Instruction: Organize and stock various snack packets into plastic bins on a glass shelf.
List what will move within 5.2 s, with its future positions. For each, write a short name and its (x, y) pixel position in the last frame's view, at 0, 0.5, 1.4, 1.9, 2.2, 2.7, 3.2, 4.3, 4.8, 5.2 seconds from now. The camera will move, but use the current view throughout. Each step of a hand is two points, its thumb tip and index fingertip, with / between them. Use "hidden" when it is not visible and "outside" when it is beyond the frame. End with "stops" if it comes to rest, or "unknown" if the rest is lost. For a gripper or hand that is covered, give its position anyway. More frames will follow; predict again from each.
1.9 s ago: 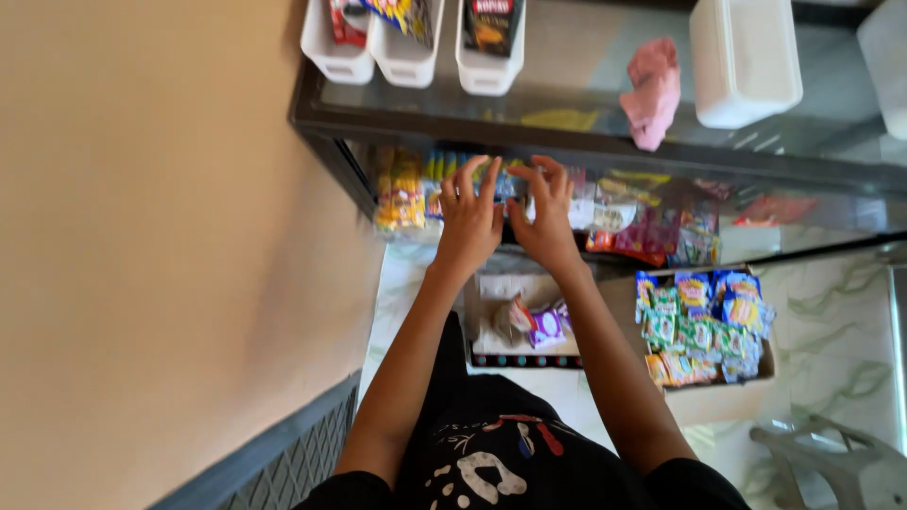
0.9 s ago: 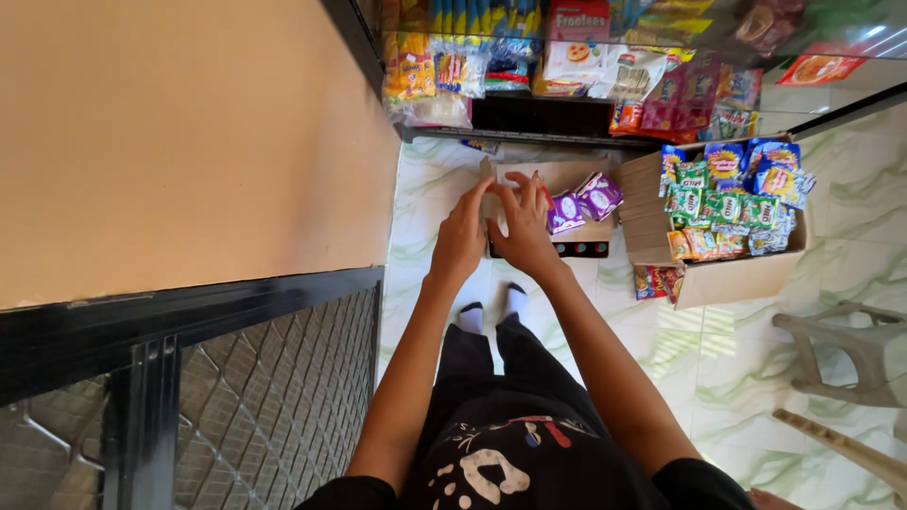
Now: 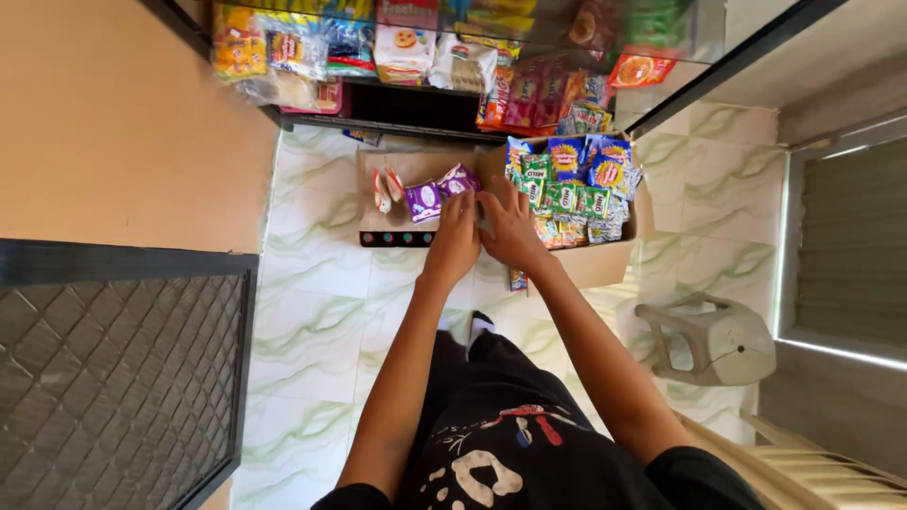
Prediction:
green Milo sachet strip: (574, 200) (574, 200) (574, 200) (551, 182) (556, 205) (523, 199) (555, 190) outside outside outside
left hand: (474, 229)/(469, 189) (566, 216)/(572, 182) (579, 215)/(574, 206) (553, 216)/(556, 218) (518, 220)/(543, 203) (537, 209)/(526, 199) (570, 212)/(548, 203) outside outside outside
right hand: (480, 230)/(476, 192) (574, 217)/(574, 186) (598, 214)/(589, 202) (586, 200)/(572, 190) (594, 206)/(575, 205) (622, 210)/(609, 204) (599, 204)/(574, 193) outside outside outside

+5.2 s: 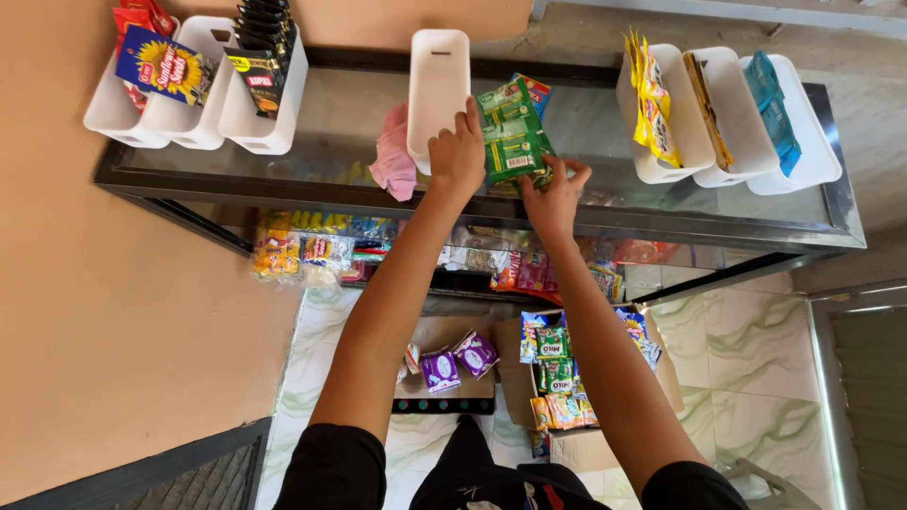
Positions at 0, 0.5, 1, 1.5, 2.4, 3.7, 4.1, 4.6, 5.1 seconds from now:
empty white plastic bin: (439, 96) (507, 153) stops
blue sunflower seeds packet: (589, 356) (589, 356) (589, 356) (589, 356) (571, 370) (562, 145) (569, 160) stops
left hand: (470, 154)/(466, 99) (558, 263)/(569, 217) (606, 396)/(601, 364) (569, 392)/(571, 383) (556, 411)/(558, 407) (567, 197)/(571, 174) (562, 217)/(556, 180) (566, 320)/(569, 305) (526, 355)/(522, 348)
right hand: (524, 180)/(547, 158) (580, 262)/(589, 228) (651, 388)/(645, 372) (619, 413)/(610, 402) (593, 411)/(582, 390) (572, 171)/(573, 149) (595, 202)/(600, 172) (613, 327)/(597, 311) (572, 378)/(562, 350)

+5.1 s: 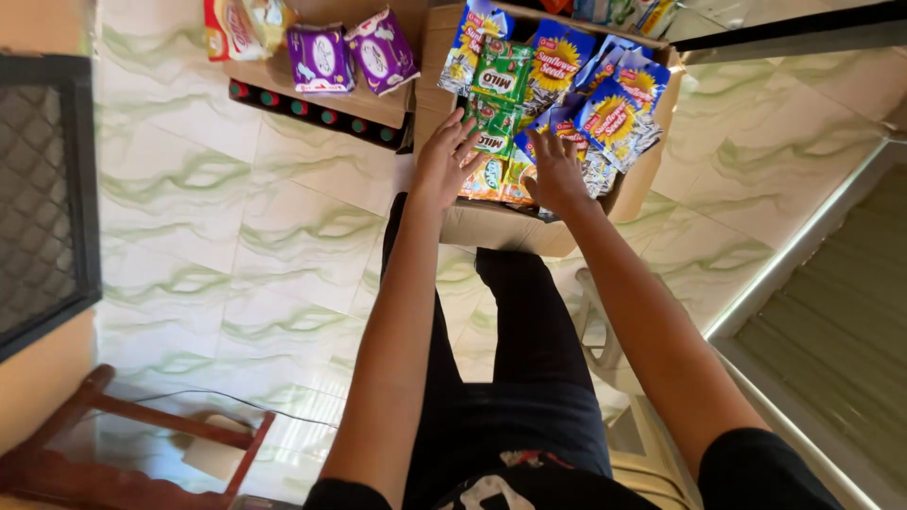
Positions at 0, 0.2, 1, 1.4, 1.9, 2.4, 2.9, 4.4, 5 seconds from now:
green Milo sachet strip: (496, 96) (496, 96) (490, 205) (545, 244) (492, 126) hidden hidden hidden hidden
blue sunflower seeds packet: (612, 122) (612, 122) (612, 122) (612, 122) (612, 122) (612, 122) (612, 122) (612, 122) (587, 97)
left hand: (463, 130)/(466, 114) (452, 135)/(458, 119) (481, 157)/(497, 147) (515, 232)/(548, 105) (429, 179)/outside (432, 90)/outside unknown
right hand: (528, 182)/(530, 135) (510, 155)/(518, 105) (528, 228)/(517, 214) (559, 196)/(640, 92) outside unknown

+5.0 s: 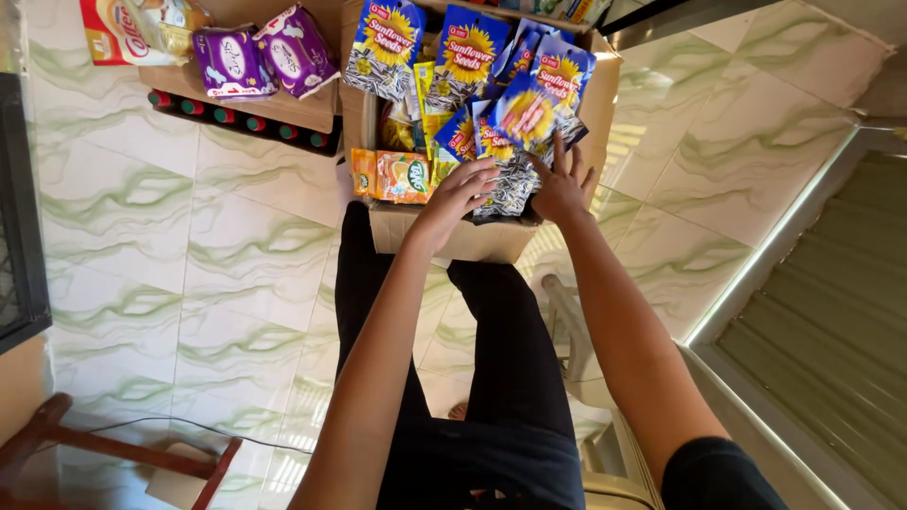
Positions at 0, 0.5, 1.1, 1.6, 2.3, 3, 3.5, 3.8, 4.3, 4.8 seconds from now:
blue sunflower seeds packet: (530, 116) (502, 165) hidden hidden hidden hidden hidden hidden hidden hidden
blue sunflower seeds packet: (561, 78) (561, 78) (561, 78) (561, 78) (561, 78) (561, 78) (578, 128) (583, 151) (509, 113) outside
left hand: (482, 175)/(494, 164) (497, 180)/(454, 153) unknown
right hand: (544, 198)/(525, 155) (523, 237)/(526, 183) unknown

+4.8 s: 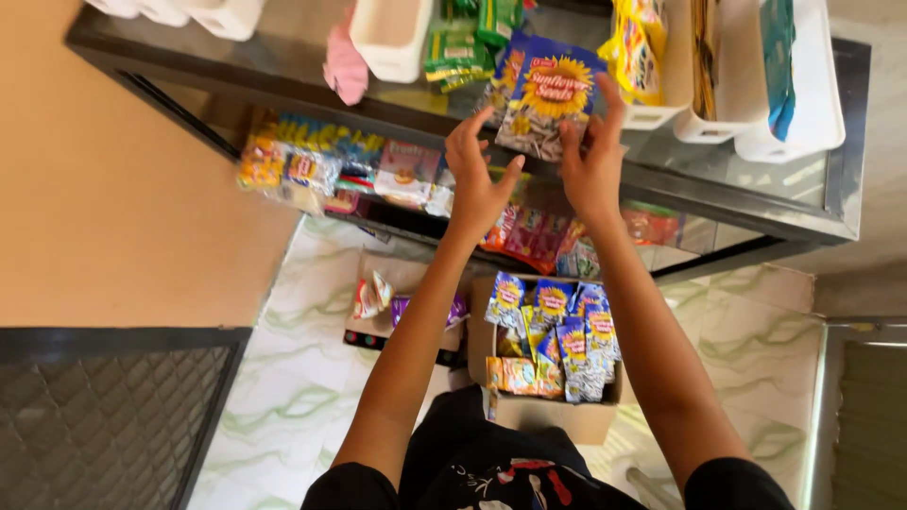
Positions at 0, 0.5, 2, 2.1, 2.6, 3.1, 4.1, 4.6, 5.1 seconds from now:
blue sunflower seeds packet: (550, 99) (529, 90) (529, 90) (529, 90) (529, 90) (529, 90) hidden hidden hidden
blue sunflower seeds packet: (599, 329) (599, 329) (576, 326) (575, 326) (551, 313) (582, 196) (520, 129) stops
left hand: (521, 159)/(482, 113) (532, 170)/(528, 133) (541, 346)/(543, 338) (539, 348)/(541, 339) (556, 331)/(551, 321) (523, 220)/(524, 196) (515, 229)/(499, 171) (553, 354)/(550, 320) (536, 357)/(536, 355)
right hand: (566, 124)/(602, 79) (543, 124)/(551, 92) (566, 361)/(558, 341) (569, 365)/(560, 343) (566, 371)/(557, 345) (591, 238)/(599, 210) (552, 229)/(552, 202) (611, 340)/(602, 322) (587, 396)/(581, 381)

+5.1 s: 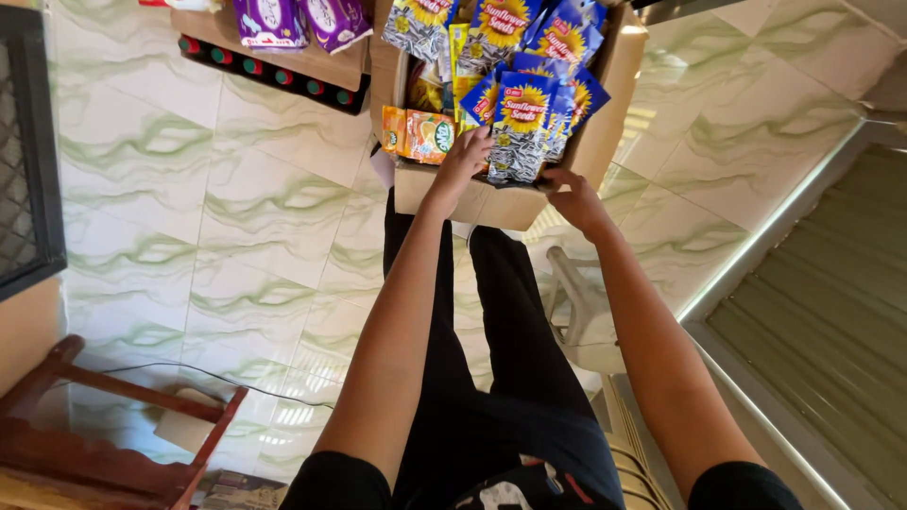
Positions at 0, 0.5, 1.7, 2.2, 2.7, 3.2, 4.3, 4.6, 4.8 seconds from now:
blue sunflower seeds packet: (520, 127) (506, 65) (497, 100) outside hidden hidden hidden hidden hidden
blue sunflower seeds packet: hidden hidden (462, 111) (462, 111) (462, 111) (462, 111) (462, 111) (485, 98) (484, 91)
left hand: (481, 132)/(485, 128) (467, 127)/(473, 118) (476, 122)/(482, 121) outside outside outside (499, 162)/(493, 151) (494, 149)/(497, 138) (491, 147)/(494, 135)
right hand: (550, 196)/(547, 174) (532, 116)/(536, 112) (528, 171)/(512, 138) (477, 29)/outside unknown

